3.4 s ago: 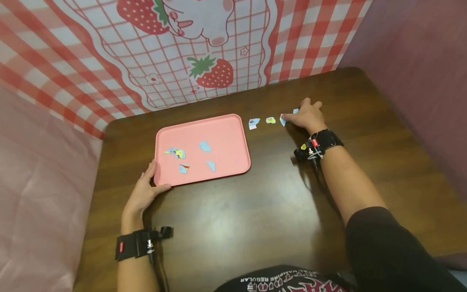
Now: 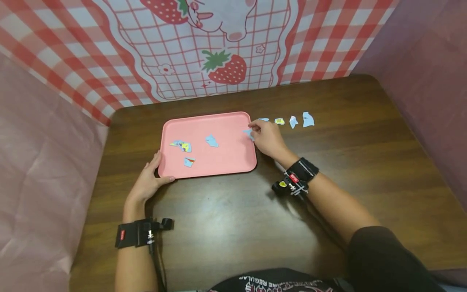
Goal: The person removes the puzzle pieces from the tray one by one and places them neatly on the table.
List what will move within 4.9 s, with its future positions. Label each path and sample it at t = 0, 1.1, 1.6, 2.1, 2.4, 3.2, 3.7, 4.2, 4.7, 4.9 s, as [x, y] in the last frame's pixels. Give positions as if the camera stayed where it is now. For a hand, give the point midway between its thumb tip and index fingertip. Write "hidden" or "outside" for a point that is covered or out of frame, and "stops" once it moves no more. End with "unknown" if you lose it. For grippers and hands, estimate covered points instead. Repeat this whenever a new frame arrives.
small triangular light blue puzzle piece: [249, 134] [322, 117] stops
right hand: [255, 129] [327, 113] [328, 114] [329, 114] [328, 112] [306, 108] [274, 120] [243, 131] [225, 138] [221, 139]

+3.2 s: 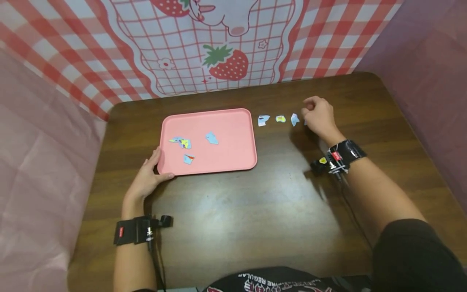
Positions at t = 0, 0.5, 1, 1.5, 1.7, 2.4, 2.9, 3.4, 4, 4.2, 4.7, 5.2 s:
larger jagged light blue puzzle piece: [212, 138] [212, 138] [212, 138] [212, 138] [212, 138] [210, 137] [210, 138] [212, 138] [216, 136] [222, 132] [249, 122] [277, 114]
right hand: [308, 106] [276, 117] [244, 128] [225, 136] [222, 136] [217, 136] [216, 137] [219, 134] [222, 132] [228, 130] [255, 121] [283, 112]

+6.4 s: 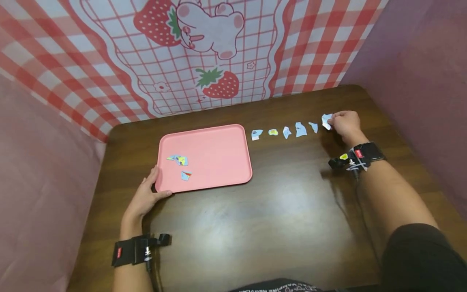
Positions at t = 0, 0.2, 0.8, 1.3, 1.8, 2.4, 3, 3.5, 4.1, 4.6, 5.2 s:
larger jagged light blue puzzle piece: [327, 122] [328, 124] [327, 127] stops
right hand: [333, 120] [332, 122] [333, 125] [333, 127] [335, 127] [326, 120] [294, 119] [280, 126] [258, 133] [240, 143] [224, 150]

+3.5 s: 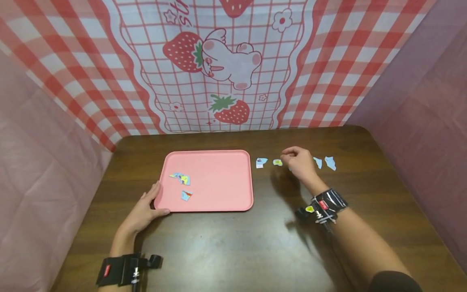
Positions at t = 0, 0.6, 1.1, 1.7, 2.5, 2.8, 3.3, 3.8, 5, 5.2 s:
right hand: [286, 154] [264, 158] [246, 166] [229, 172] [216, 179] [212, 182] [205, 187] [198, 193] [191, 198] [191, 200]

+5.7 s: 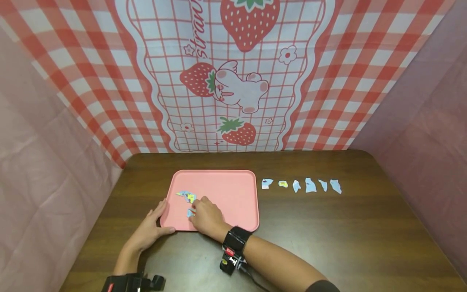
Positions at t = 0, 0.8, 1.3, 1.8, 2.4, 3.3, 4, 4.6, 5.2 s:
blue puzzle piece with red stripe: [190, 213] [191, 215] [193, 215] [200, 207] [227, 196] [271, 187] [313, 183] [346, 185] [354, 185]
right hand: [197, 213] [198, 212] [201, 214] [208, 206] [233, 197] [276, 187] [319, 182] [351, 184] [358, 185]

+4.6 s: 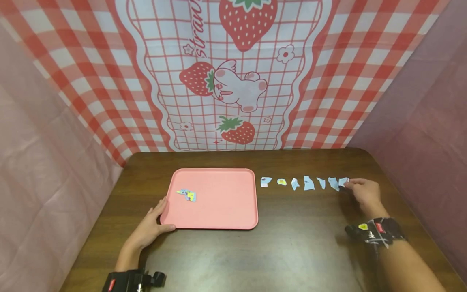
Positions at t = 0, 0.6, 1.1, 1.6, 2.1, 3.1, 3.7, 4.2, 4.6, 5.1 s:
right hand: [349, 181] [356, 183] [357, 185] [357, 185] [356, 185] [332, 175] [297, 175] [272, 176] [247, 176] [224, 182]

